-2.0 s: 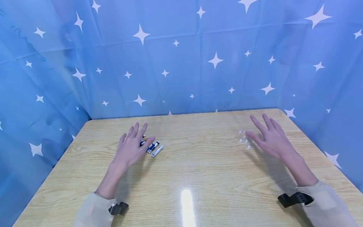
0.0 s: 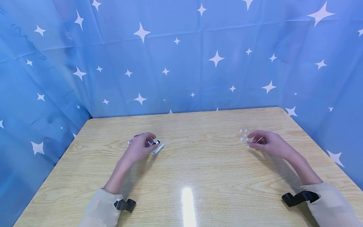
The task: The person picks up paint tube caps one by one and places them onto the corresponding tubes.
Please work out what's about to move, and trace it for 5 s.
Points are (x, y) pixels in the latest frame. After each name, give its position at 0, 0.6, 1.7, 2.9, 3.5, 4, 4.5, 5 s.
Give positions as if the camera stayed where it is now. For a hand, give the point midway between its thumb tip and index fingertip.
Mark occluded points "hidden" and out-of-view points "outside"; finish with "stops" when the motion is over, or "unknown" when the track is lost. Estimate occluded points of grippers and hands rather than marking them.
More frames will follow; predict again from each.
white paint tube: (158, 149) (160, 148) (162, 151) (169, 145) (175, 144) (180, 143) (185, 143) (193, 143)
small white cap: (249, 146) (248, 145) (249, 146) (245, 138) (240, 134) (233, 134) (218, 135) (211, 137)
left hand: (160, 142) (164, 147) (165, 153) (173, 147) (181, 146) (186, 145) (192, 145) (200, 145)
right hand: (254, 142) (253, 147) (254, 147) (251, 140) (245, 136) (238, 137) (224, 138) (216, 139)

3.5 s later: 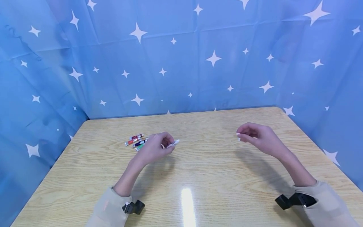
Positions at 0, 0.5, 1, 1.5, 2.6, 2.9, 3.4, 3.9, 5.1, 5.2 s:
white paint tube: (172, 144) (177, 144) (182, 144) (190, 143) (198, 143) stops
small white cap: (238, 134) (230, 134) (215, 136) (208, 138) (205, 140) (206, 140) (204, 141) (207, 141) (205, 138) (206, 138)
left hand: (178, 146) (183, 146) (189, 146) (197, 145) (204, 147) (204, 148) (204, 147) stops
right hand: (243, 136) (235, 137) (222, 138) (214, 139) stops

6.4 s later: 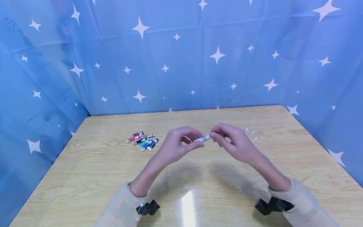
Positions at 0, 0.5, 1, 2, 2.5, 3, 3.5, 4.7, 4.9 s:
white paint tube: (201, 139) (200, 136) (200, 133) (199, 126) (198, 125) (198, 126) (196, 130) stops
small white cap: (209, 137) (209, 134) (209, 131) (207, 123) (206, 122) (204, 123) (202, 128) stops
left hand: (208, 142) (206, 138) (204, 135) (202, 129) (202, 128) (201, 128) (199, 132) (197, 134) (195, 134)
right hand: (216, 137) (217, 134) (217, 133) (223, 127) (224, 127) (224, 128) (224, 129) (226, 130) (227, 130)

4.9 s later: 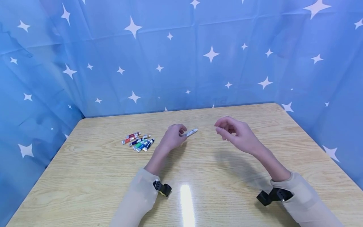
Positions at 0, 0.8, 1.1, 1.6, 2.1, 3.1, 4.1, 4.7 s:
dark blue paint tube: (149, 145) (149, 145) (149, 145) (149, 145) (149, 145) (153, 147) (158, 146) (163, 141)
small white cap: (250, 137) (250, 137) (250, 137) (250, 137) (250, 137) (250, 137) (250, 136) (244, 130)
left hand: (191, 134) (179, 136) (174, 136) (163, 137) (156, 139) (156, 148) (161, 149) (167, 144)
right hand: (222, 129) (228, 130) (232, 131) (237, 130) (242, 127) (253, 130) (255, 137) (249, 132)

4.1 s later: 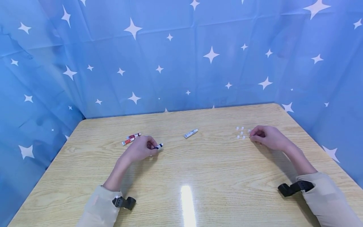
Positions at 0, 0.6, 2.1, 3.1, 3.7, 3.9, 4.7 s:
dark blue paint tube: (158, 147) (163, 141) (188, 141) (194, 136) stops
small white cap: (251, 137) (244, 131) (206, 135) (203, 131) stops
left hand: (161, 150) (167, 145) (192, 144) (199, 140) stops
right hand: (255, 137) (249, 132) (212, 137) (209, 132) (209, 132) (208, 132) (210, 135)

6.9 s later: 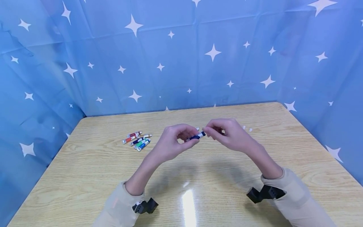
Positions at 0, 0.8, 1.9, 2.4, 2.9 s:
dark blue paint tube: (196, 137) (197, 135) (198, 128) (195, 123) (196, 125)
small white cap: (205, 132) (206, 131) (208, 123) (203, 117) (203, 120)
left hand: (203, 139) (204, 137) (202, 129) stops
right hand: (211, 134) (214, 132) (217, 125) (221, 119) (224, 117)

